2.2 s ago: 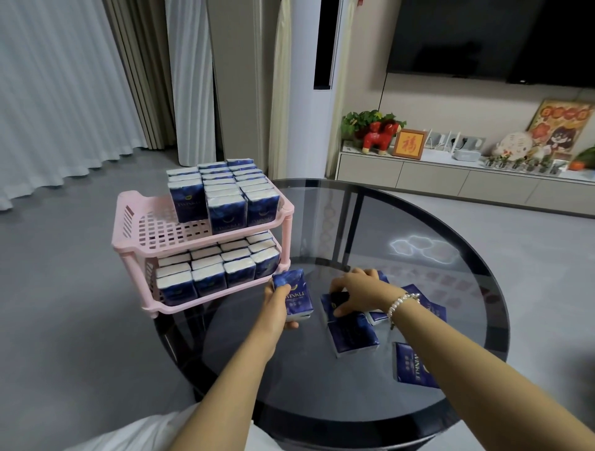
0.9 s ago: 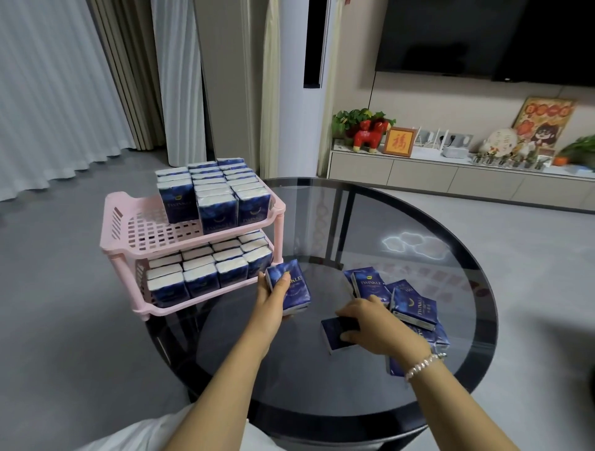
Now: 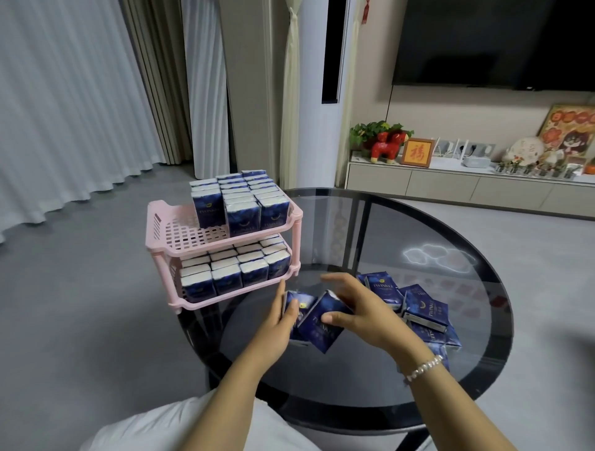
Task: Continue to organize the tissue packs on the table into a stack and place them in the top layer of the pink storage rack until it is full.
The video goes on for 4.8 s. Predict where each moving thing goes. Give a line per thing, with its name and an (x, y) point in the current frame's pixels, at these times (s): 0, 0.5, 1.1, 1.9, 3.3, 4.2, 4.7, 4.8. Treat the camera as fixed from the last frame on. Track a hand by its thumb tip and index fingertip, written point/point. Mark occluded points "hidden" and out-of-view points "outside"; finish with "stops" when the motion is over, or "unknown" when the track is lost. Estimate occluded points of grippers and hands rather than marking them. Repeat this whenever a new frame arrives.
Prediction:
pair of blue tissue packs: (297, 325) (291, 327) (276, 305) (274, 277) (208, 197) (209, 201) (210, 206) (210, 206)
blue tissue pack: (299, 310) (294, 317) (279, 323) (276, 287) (209, 204) (211, 208) stops
blue tissue pack: (324, 321) (295, 303) (283, 345) (276, 314) (211, 221) (215, 222) stops
left hand: (294, 294)/(281, 275) (298, 305)/(288, 276) (281, 355)/(254, 292) (278, 318)/(257, 266) (209, 233)/(191, 189) (216, 222)/(198, 183) (267, 245)/(278, 240) (298, 264)/(310, 258)
right hand: (322, 313)/(318, 279) (307, 304)/(310, 279) (295, 356)/(282, 292) (288, 316)/(275, 276) (213, 222)/(217, 186) (221, 219)/(212, 188) (299, 248)/(292, 235) (326, 270)/(318, 259)

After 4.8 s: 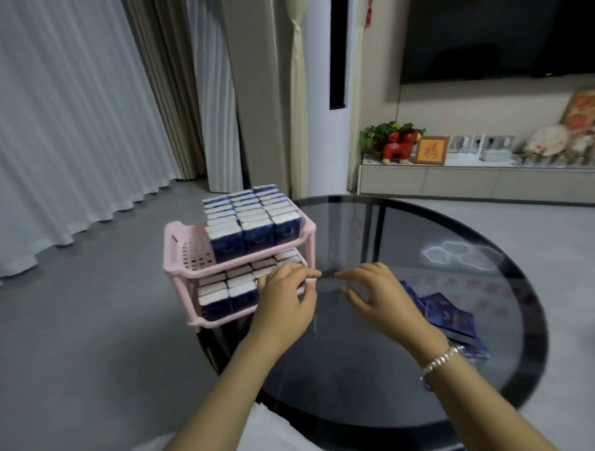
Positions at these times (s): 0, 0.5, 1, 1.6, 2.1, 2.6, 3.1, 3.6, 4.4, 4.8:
blue tissue pack: (410, 294) (409, 299) (371, 298) (327, 303) (333, 300) (330, 301) (322, 302) (326, 304) (337, 319) (316, 310)
blue tissue pack: (452, 321) (454, 319) (410, 304) (362, 309) (363, 289) (335, 291) (324, 291) (326, 292) (337, 310) (314, 300)
blue tissue pack: (435, 303) (435, 303) (400, 289) (362, 283) (362, 283) (362, 283) (361, 285) (363, 279) (334, 291) (312, 286)
blue tissue pack: (386, 289) (386, 289) (371, 279) (337, 278) stops
blue tissue pack: hidden hidden (386, 317) (343, 317) stops
blue tissue pack: (470, 347) (470, 347) (417, 327) (374, 327) stops
left hand: (312, 280)/(323, 274) (421, 308)/(414, 285) (378, 300)/(375, 282) (342, 310)/(314, 278) (325, 291)/(323, 285) (334, 286)/(323, 286) (322, 284)/(317, 287) (316, 279)/(308, 271) (344, 279)/(337, 275) (314, 283)/(317, 284)
right hand: (341, 285)/(332, 273) (442, 331)/(458, 307) (399, 315)/(403, 292) (361, 309)/(363, 288) (370, 285)/(373, 289) (349, 288)/(351, 294) (353, 293)/(369, 298) (369, 274)/(374, 263) (334, 267)/(327, 265) (344, 270)/(346, 276)

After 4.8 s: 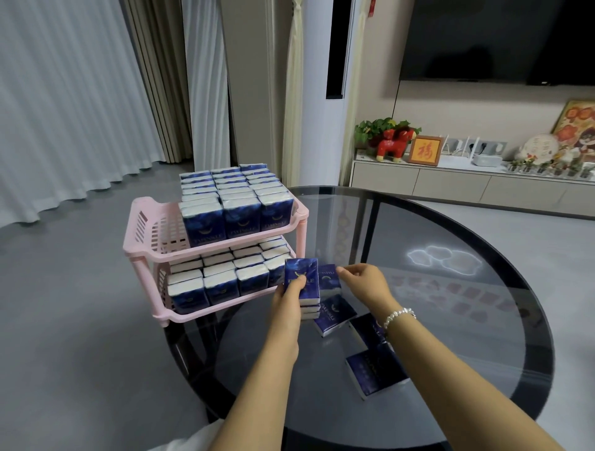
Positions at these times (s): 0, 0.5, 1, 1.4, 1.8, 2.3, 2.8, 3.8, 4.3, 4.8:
blue tissue pack: (305, 308) (298, 306) (312, 313) (318, 324) (278, 326) (263, 296) (265, 299) (168, 167) (167, 182) (180, 188)
blue tissue pack: (304, 297) (297, 295) (313, 302) (320, 314) (280, 317) (266, 307) (269, 311) (169, 170) (169, 186) (178, 192)
blue tissue pack: (302, 280) (294, 277) (311, 283) (319, 304) (283, 305) (261, 320) (270, 324) (167, 174) (168, 190) (175, 196)
blue tissue pack: (327, 276) (321, 274) (357, 265) (334, 292) (287, 285) (269, 347) (271, 353) (168, 212) (171, 213) (176, 218)
left hand: (305, 277)/(308, 279) (296, 275)/(299, 277) (310, 276)/(305, 267) (316, 280)/(333, 287) (289, 285)/(297, 279) (271, 368)/(249, 293) (279, 356)/(248, 295) (149, 205)/(139, 151) (159, 211)/(140, 159) (171, 219)/(165, 172)
right hand: (338, 265)/(340, 272) (313, 281)/(325, 284) (366, 260)/(363, 258) (336, 264)/(327, 248) (300, 277)/(297, 271) (277, 362)/(273, 284) (277, 357)/(271, 290) (174, 201)/(176, 162) (169, 208)/(170, 174) (163, 199)/(162, 178)

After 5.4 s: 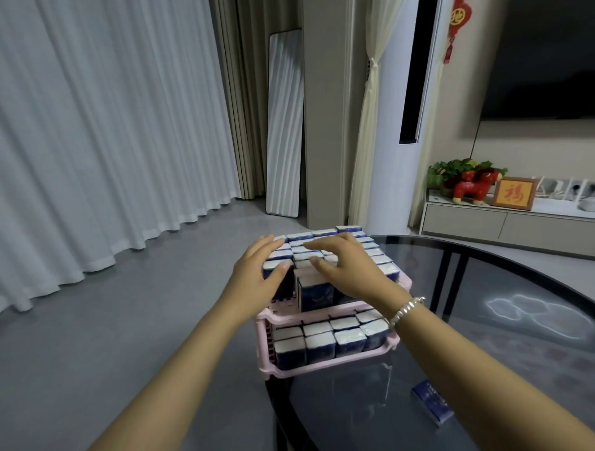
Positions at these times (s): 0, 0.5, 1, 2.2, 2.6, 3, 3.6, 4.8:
blue tissue pack: (434, 400) (434, 400) (437, 393) (478, 426) (484, 430) (466, 398) (446, 401) (281, 260)
blue tissue pack: (498, 429) (498, 429) (498, 429) (513, 412) (495, 409) (468, 437) outside (289, 298)
blue tissue pack: outside outside outside (497, 423) (497, 423) (474, 408) (453, 421) (284, 268)
left hand: (287, 260)/(285, 235) (420, 367)/(428, 354) (448, 401)/(412, 365) (467, 394)/(453, 380) (480, 398)/(473, 396) (474, 449)/(463, 418) outside/(430, 378) (285, 298)/(281, 257)
right hand: (309, 254)/(302, 239) (448, 381)/(432, 363) outside/(518, 445) (529, 402)/(529, 404) (502, 397)/(501, 398) (480, 429)/(469, 384) outside/(452, 383) (295, 288)/(288, 255)

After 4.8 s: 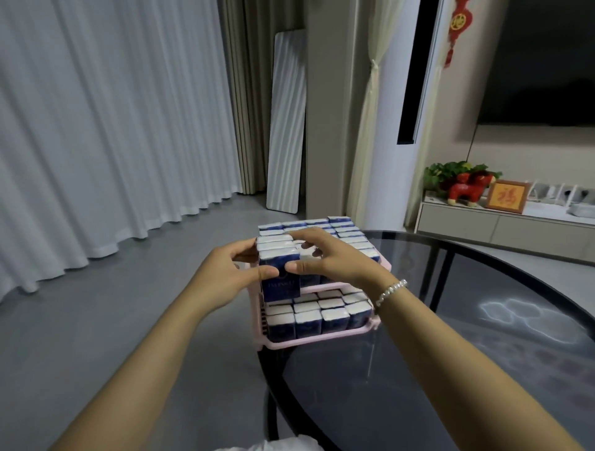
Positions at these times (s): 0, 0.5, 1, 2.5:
blue tissue pack: (274, 240) (272, 241) (276, 244) (304, 237)
blue tissue pack: (281, 273) (277, 268) (280, 270) (305, 257)
blue tissue pack: (277, 246) (275, 246) (278, 252) (304, 242)
pink two-tier storage rack: (318, 288) (318, 288) (318, 288) (343, 276)
left hand: (276, 270)/(274, 237) (273, 263)/(266, 236) (279, 271)/(273, 235) (302, 243)/(278, 234)
right hand: (285, 262)/(280, 236) (277, 257)/(279, 233) (281, 267)/(283, 241) (364, 242)/(400, 229)

